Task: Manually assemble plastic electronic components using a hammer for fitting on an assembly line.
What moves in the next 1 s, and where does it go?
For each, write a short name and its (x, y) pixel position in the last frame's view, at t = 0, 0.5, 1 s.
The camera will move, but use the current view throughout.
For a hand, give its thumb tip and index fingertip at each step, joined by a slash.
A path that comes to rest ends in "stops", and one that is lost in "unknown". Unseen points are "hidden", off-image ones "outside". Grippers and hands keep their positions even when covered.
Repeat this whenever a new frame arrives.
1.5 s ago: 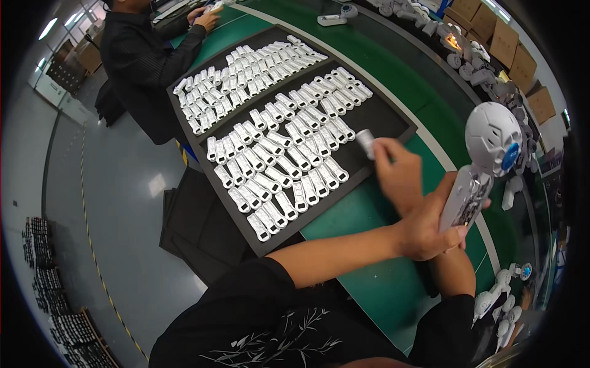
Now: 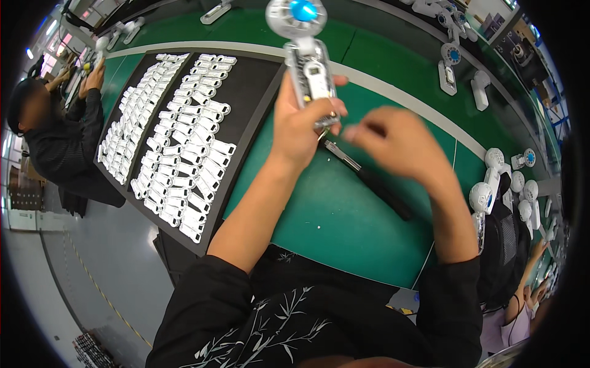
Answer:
white handheld fan with blue hub: (307, 55) (314, 54) (321, 52)
black-handled hammer with yellow tip: (361, 173) (469, 125) (459, 119)
left hand: (334, 102)/(323, 68) (336, 98)/(322, 69) (345, 108)/(334, 74)
right hand: (362, 138)/(369, 133) (419, 116)/(413, 116) (412, 117)/(412, 130)

